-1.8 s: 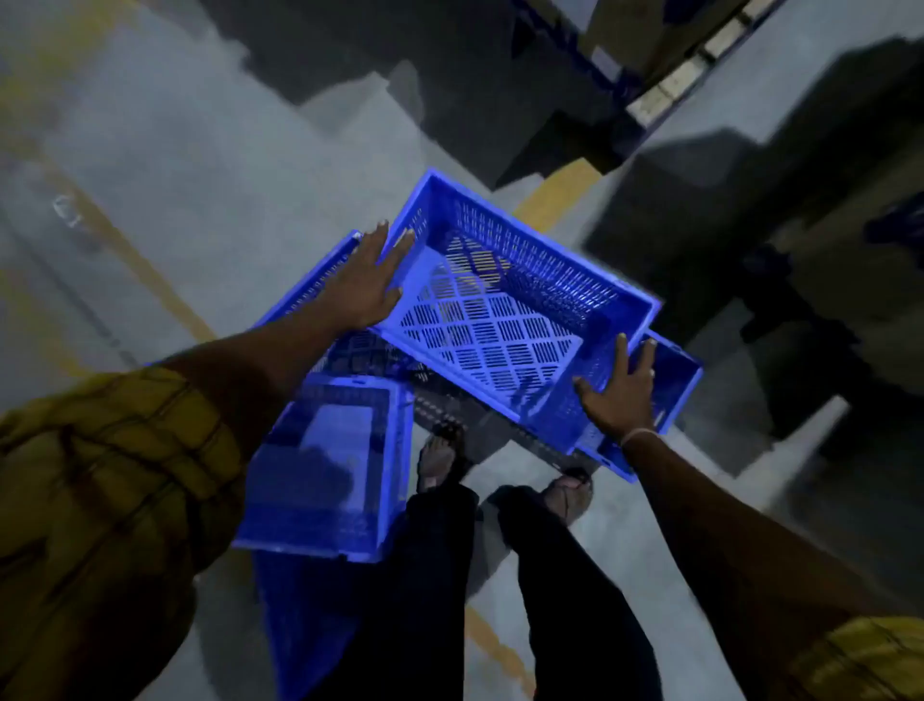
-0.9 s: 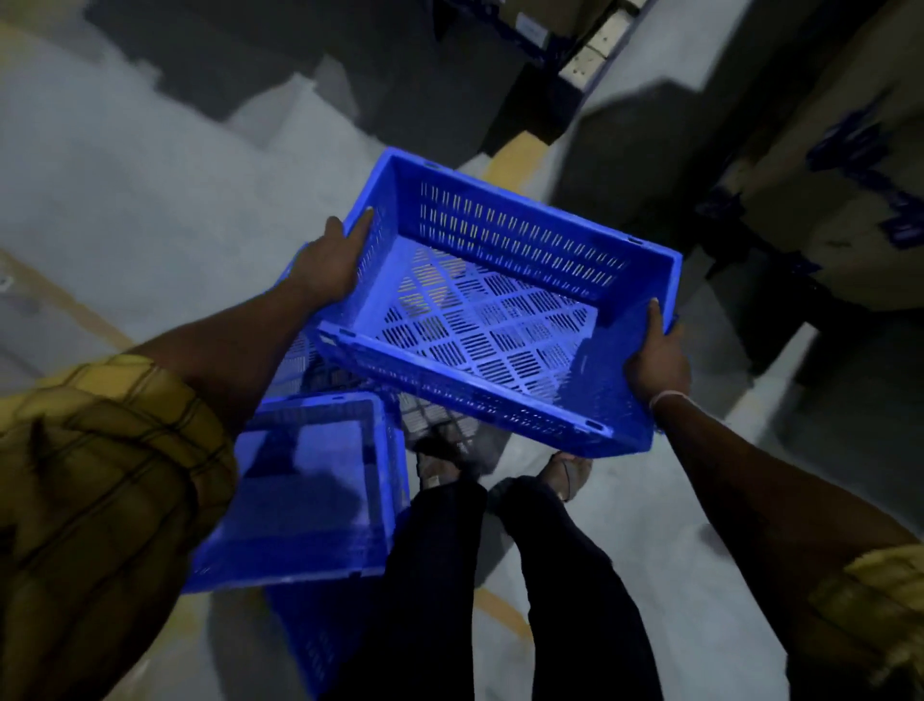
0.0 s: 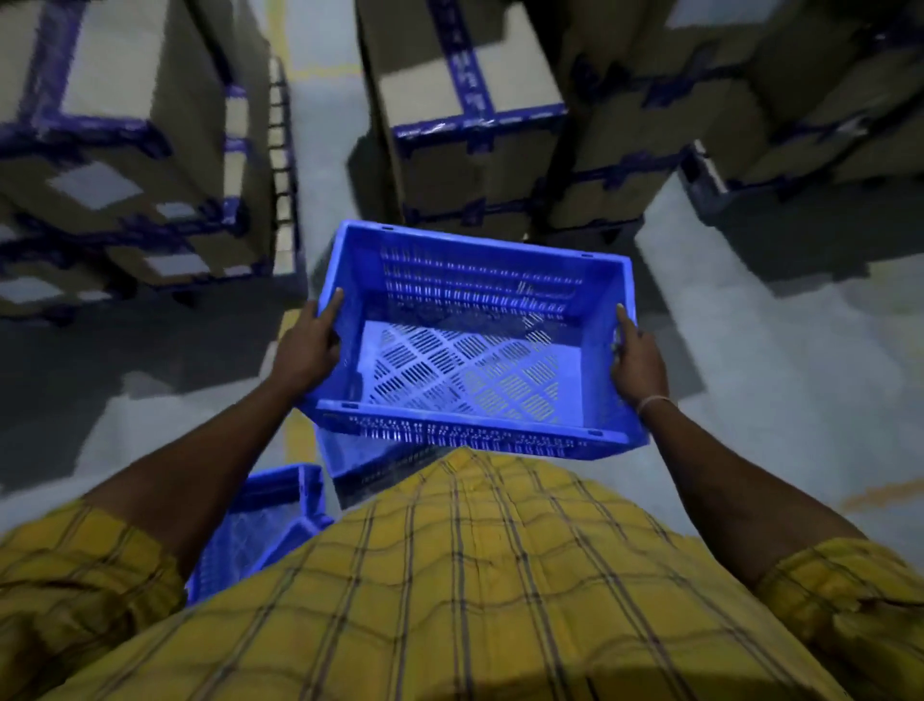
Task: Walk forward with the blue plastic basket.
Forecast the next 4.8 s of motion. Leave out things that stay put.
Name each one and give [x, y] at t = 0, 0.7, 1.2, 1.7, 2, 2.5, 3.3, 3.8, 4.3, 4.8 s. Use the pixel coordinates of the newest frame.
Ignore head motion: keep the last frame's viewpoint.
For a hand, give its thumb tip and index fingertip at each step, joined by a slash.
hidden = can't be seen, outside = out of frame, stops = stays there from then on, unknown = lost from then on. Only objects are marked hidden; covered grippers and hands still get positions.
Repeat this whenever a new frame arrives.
blue plastic basket with lattice bottom: [476, 344] [801, 343] outside outside outside outside outside outside outside outside
left hand: [332, 349]/[340, 296] [687, 254]/[716, 223] [900, 210]/outside outside outside outside outside outside outside outside
right hand: [619, 353]/[619, 309] outside outside outside outside outside outside outside outside outside

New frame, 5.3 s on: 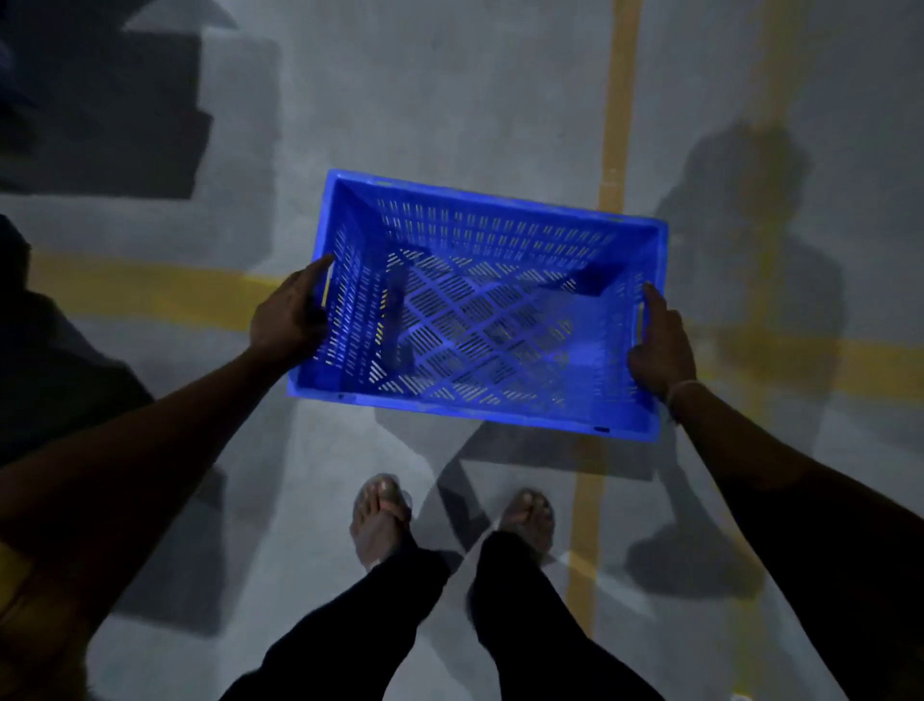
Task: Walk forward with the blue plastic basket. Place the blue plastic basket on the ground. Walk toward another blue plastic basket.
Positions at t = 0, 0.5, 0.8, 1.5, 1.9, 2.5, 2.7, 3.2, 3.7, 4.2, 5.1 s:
left hand: [320, 327]/[328, 258] [344, 317]/[348, 259] [397, 320]/[360, 267] outside unknown
right hand: [636, 351]/[650, 287] [608, 337]/[624, 279] [573, 342]/[620, 296] [640, 429]/[789, 142] unknown

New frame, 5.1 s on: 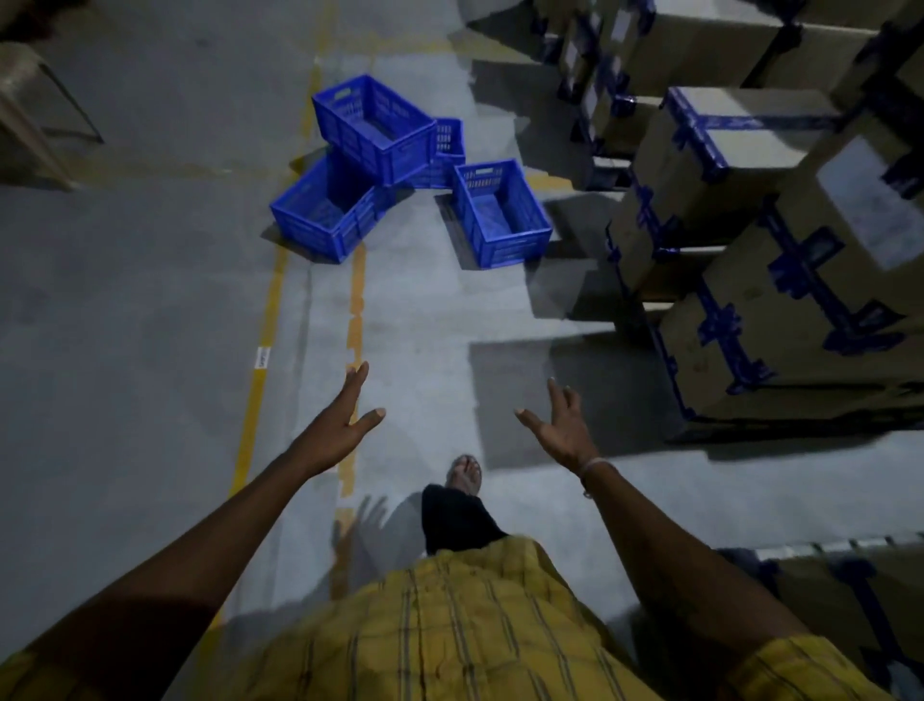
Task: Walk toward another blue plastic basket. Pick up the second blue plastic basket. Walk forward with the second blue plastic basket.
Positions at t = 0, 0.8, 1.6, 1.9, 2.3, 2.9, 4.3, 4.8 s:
blue plastic basket with lattice bottom: [500, 212] [500, 212] [500, 212] [500, 212] [500, 212] [500, 212] [527, 82] [517, 128]
left hand: [384, 408]/[365, 360] [413, 132]/[408, 110] [451, 51]/[459, 41] [478, 38]/[490, 33] [491, 79]/[504, 78] [485, 172]/[501, 164] [526, 23]/[550, 19] [546, 65]/[578, 62]
right hand: [518, 409]/[550, 381] [493, 152]/[521, 156] [505, 77]/[528, 94] [522, 65]/[540, 77] [521, 112]/[535, 128] [513, 222]/[528, 233] [514, 93]/[543, 91] [467, 134]/[492, 138]

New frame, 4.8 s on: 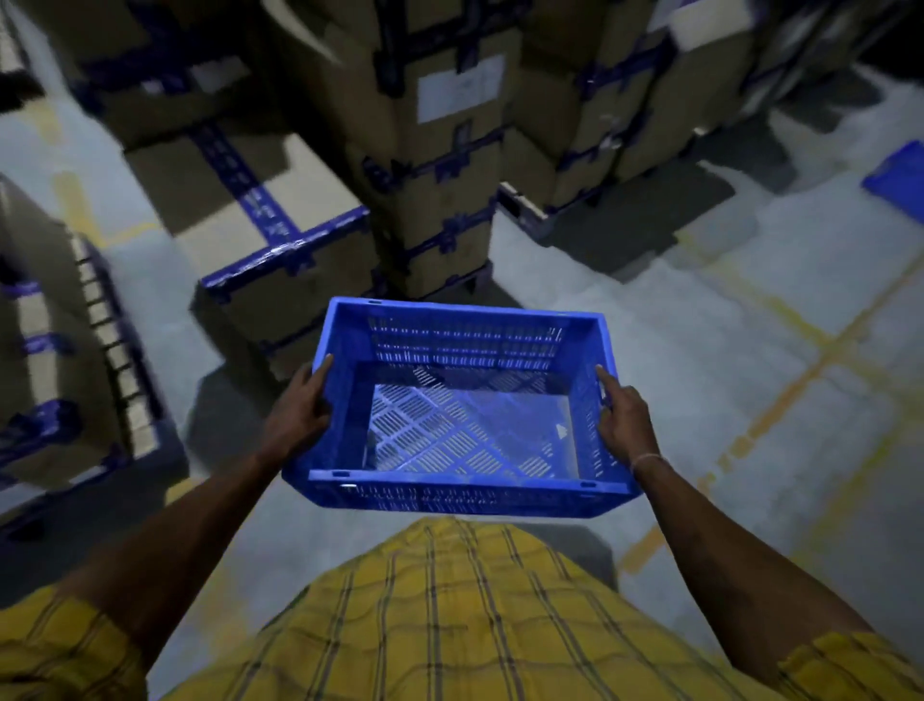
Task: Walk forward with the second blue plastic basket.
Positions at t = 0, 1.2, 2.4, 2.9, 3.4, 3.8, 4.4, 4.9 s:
blue plastic basket with lattice bottom: [465, 409] [750, 272] [908, 156] outside outside outside outside outside
left hand: [326, 417]/[327, 359] [686, 194]/[713, 168] [879, 76]/[890, 67] outside outside outside outside outside
right hand: [608, 410]/[603, 371] [888, 306]/[908, 282] outside outside outside outside outside outside

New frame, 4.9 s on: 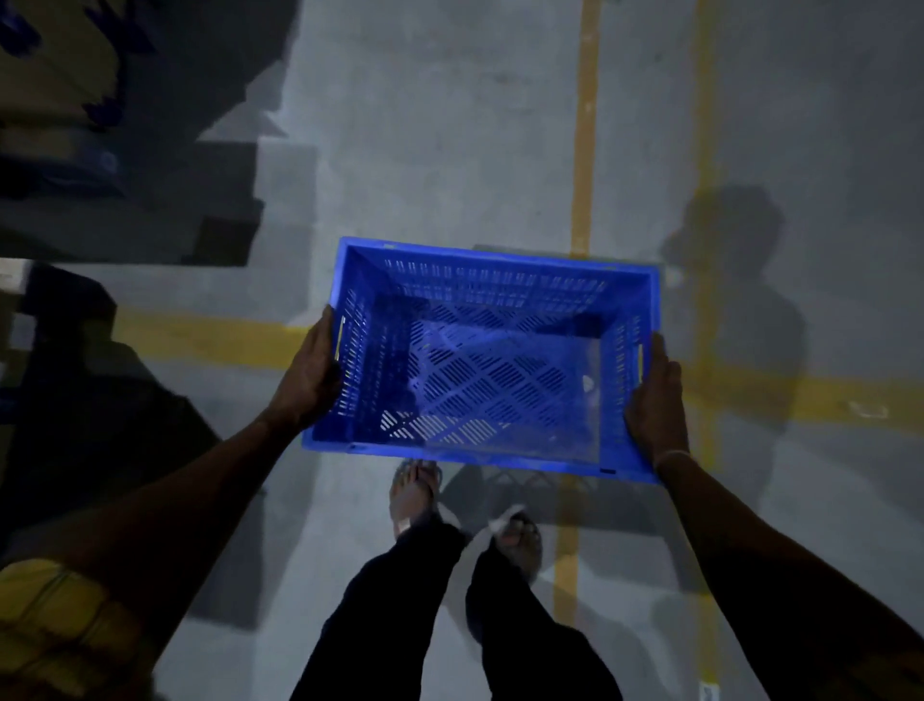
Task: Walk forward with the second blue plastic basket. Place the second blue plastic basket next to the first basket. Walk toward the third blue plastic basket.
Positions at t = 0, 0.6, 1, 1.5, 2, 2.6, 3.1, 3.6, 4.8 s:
blue plastic basket with lattice bottom: [488, 361] [484, 336] [473, 341] [473, 341] [473, 341] [473, 341] [473, 341] hidden hidden
left hand: [352, 356]/[338, 309] [368, 310]/[347, 284] [389, 347]/[374, 292] [396, 342]/[364, 266] [156, 567]/[9, 346] unknown
right hand: [642, 392]/[659, 338] [613, 361]/[634, 309] [575, 355]/[620, 316] [564, 348]/[614, 291] [415, 360]/[448, 184] outside/[85, 507] unknown

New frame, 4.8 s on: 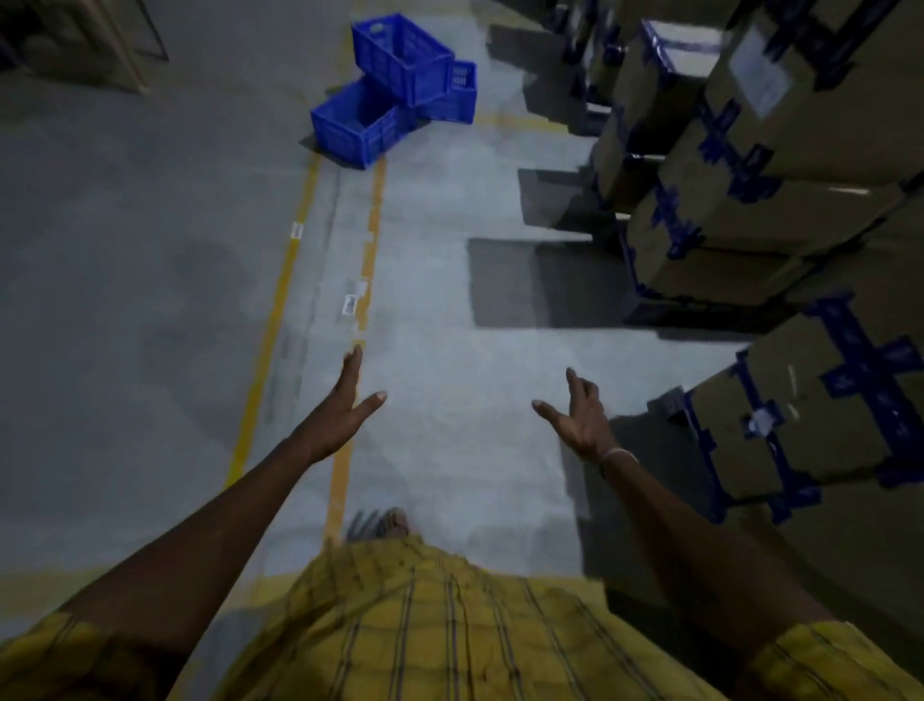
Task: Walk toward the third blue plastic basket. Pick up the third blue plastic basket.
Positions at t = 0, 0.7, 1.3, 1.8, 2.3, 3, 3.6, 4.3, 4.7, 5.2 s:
left hand: [387, 392]/[359, 343] [385, 168]/[367, 146] [397, 57]/[382, 45] outside outside outside outside outside [432, 19]/[425, 31] [435, 63]/[424, 65]
right hand: [535, 400]/[570, 372] [493, 182]/[520, 175] [476, 66]/[497, 67] [458, 3]/[479, 7] outside outside outside outside outside [384, 22]/[371, 25]

